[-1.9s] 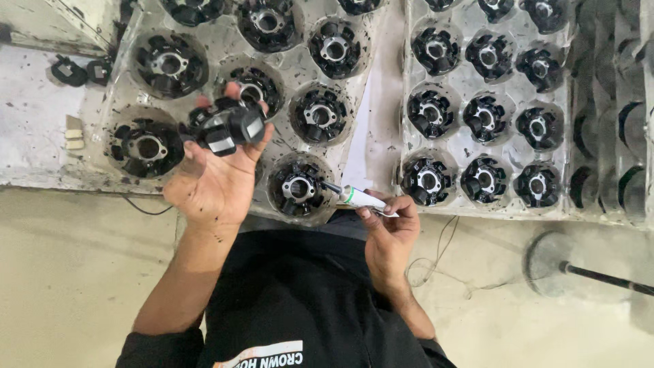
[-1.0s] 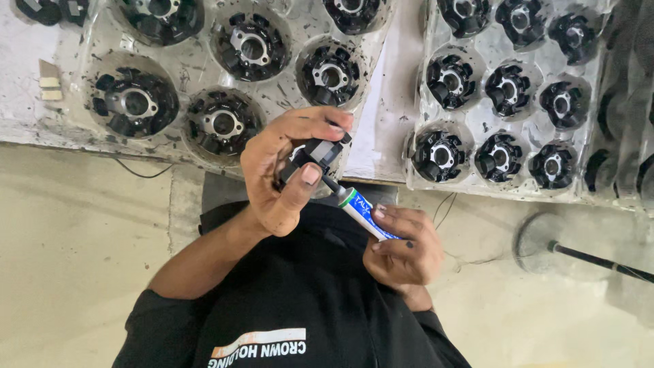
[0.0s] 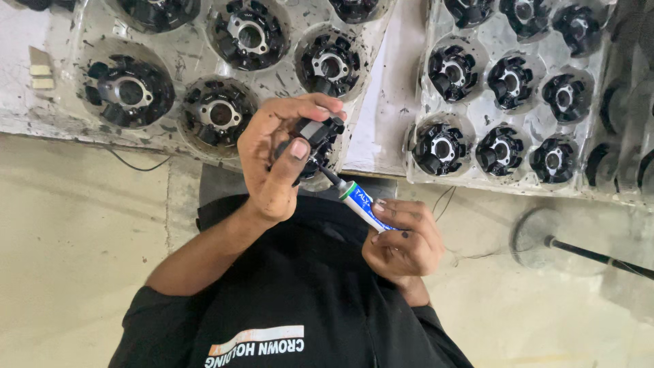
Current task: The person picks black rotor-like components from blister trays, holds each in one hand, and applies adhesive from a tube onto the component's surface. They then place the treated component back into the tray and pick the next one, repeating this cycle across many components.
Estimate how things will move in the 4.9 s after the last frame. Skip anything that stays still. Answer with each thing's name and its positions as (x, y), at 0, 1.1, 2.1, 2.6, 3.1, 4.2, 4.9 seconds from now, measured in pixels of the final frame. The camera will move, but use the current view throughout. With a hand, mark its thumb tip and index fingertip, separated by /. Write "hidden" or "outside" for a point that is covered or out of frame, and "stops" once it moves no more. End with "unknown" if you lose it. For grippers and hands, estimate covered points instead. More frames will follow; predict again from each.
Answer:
blue and white adhesive tube: (362, 204) (368, 201) (358, 154) (351, 146) (351, 146) (371, 172) (374, 178)
black rotor with metal hub: (310, 146) (311, 149) hidden hidden hidden outside outside
black rotor with metal hub: outside outside outside outside outside (261, 115) (332, 194)
left hand: (299, 142)/(315, 118) (275, 128)/(308, 113) unknown
right hand: (377, 212)/(385, 237) (379, 208)/(393, 231) (362, 161)/(368, 179) (353, 157)/(352, 169) (353, 156)/(351, 168) (369, 186)/(389, 195) (368, 190)/(391, 205)

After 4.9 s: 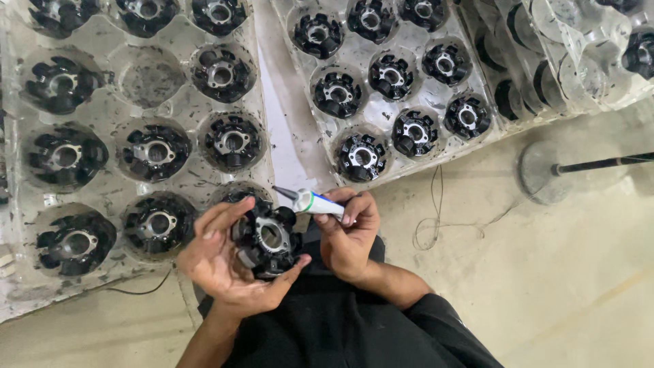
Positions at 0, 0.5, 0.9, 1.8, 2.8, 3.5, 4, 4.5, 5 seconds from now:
blue and white adhesive tube: (320, 204) (290, 221) (306, 242) (307, 243) (315, 234) (319, 229) (352, 233) (372, 149) (421, 117)
black rotor with metal hub: (268, 240) (230, 213) (212, 230) (224, 220) (227, 219) (223, 210) hidden hidden hidden
left hand: (303, 255)/(213, 225) (186, 226)/(209, 183) (191, 252)/(205, 216) (226, 225)/(238, 199) (191, 222)/(220, 189) (181, 206)/(212, 182) unknown
right hand: (320, 217)/(347, 220) (301, 236)/(322, 232) (322, 246)/(336, 256) (324, 241)/(335, 259) (323, 232)/(341, 254) (324, 229)/(352, 245) (353, 233)/(381, 246) (372, 158)/(386, 174) (422, 123)/(437, 136)

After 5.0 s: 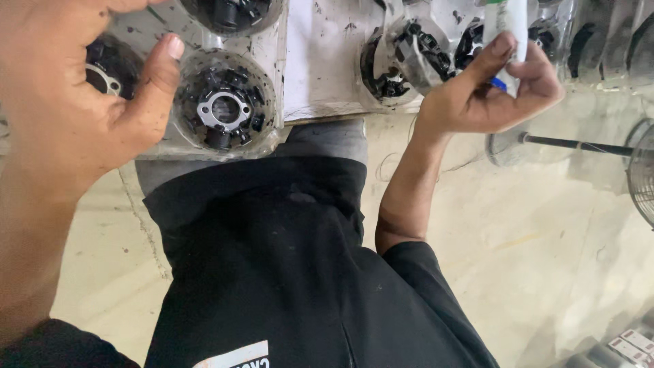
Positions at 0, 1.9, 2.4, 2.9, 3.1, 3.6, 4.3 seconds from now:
blue and white adhesive tube: (507, 36) (371, 117) (337, 125) (320, 157) (319, 158) (322, 155) (325, 141)
black rotor with metal hub: hidden outside (180, 49) (226, 100) (231, 105) (232, 97) (232, 90)
left hand: (158, 74)/(147, 58) outside (127, 58)/outside (215, 114)/(242, 63) (229, 115)/(250, 65) (222, 97)/(245, 61) (173, 73)/(213, 33)
right hand: (506, 45)/(513, 71) (375, 130)/(398, 134) (337, 130)/(371, 147) (331, 158)/(353, 185) (334, 159)/(350, 187) (340, 156)/(355, 183) (333, 143)/(352, 174)

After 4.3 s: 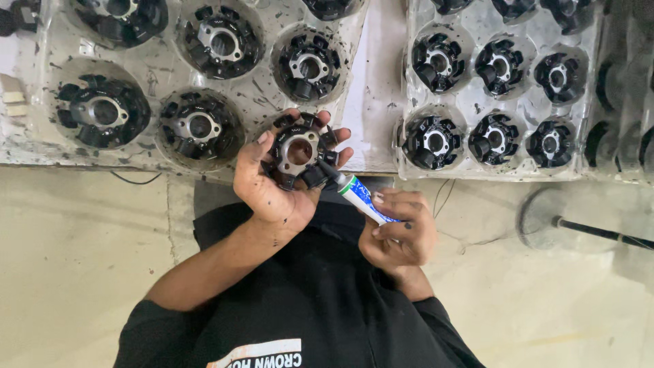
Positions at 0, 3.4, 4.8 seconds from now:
blue and white adhesive tube: (364, 199) (375, 210) (375, 217)
black rotor with metal hub: (331, 4) outside (314, 173)
left hand: (262, 136)/(294, 111) (319, 4)/outside (294, 185)/(311, 138)
right hand: (370, 202)/(384, 230) (375, 214)/(396, 232) (375, 218)/(403, 247)

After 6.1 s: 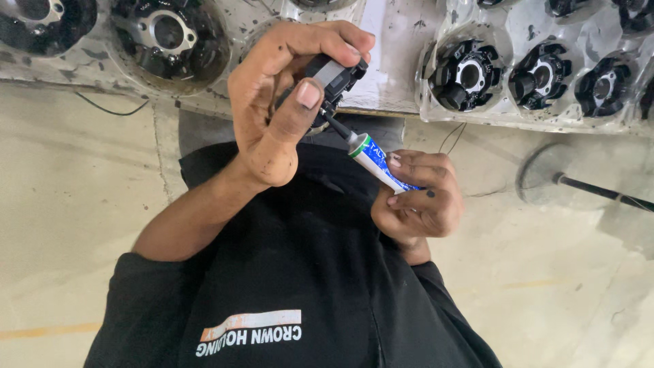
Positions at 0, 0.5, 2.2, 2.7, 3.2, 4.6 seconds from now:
blue and white adhesive tube: (376, 164) (382, 162) (420, 168) (423, 169) (426, 157) (379, 167)
black rotor with metal hub: (322, 90) (313, 86) hidden outside outside hidden
black rotor with metal hub: hidden hidden hidden hidden outside (322, 94)
left hand: (310, 91)/(339, 49) (283, 79)/(314, 43) unknown
right hand: (392, 164)/(404, 197) (397, 162)/(409, 195) (416, 193)/(442, 201) (419, 173)/(439, 201) (422, 161)/(440, 187) (393, 165)/(408, 202)

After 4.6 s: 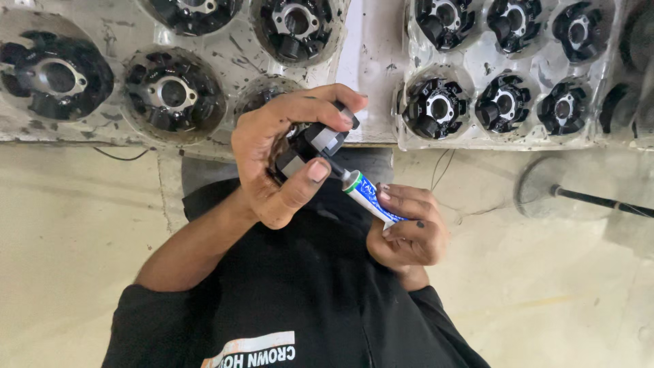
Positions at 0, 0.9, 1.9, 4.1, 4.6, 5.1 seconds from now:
blue and white adhesive tube: (369, 197) (370, 200) (376, 191) (384, 122) (365, 131) (357, 128)
left hand: (321, 161)/(333, 120) (321, 151)/(328, 115) (268, 112)/(311, 91) unknown
right hand: (382, 195)/(397, 227) (383, 207)/(396, 232) (387, 192)/(403, 224) (394, 134)/(388, 150) (356, 147)/(364, 156) (348, 146)/(359, 154)

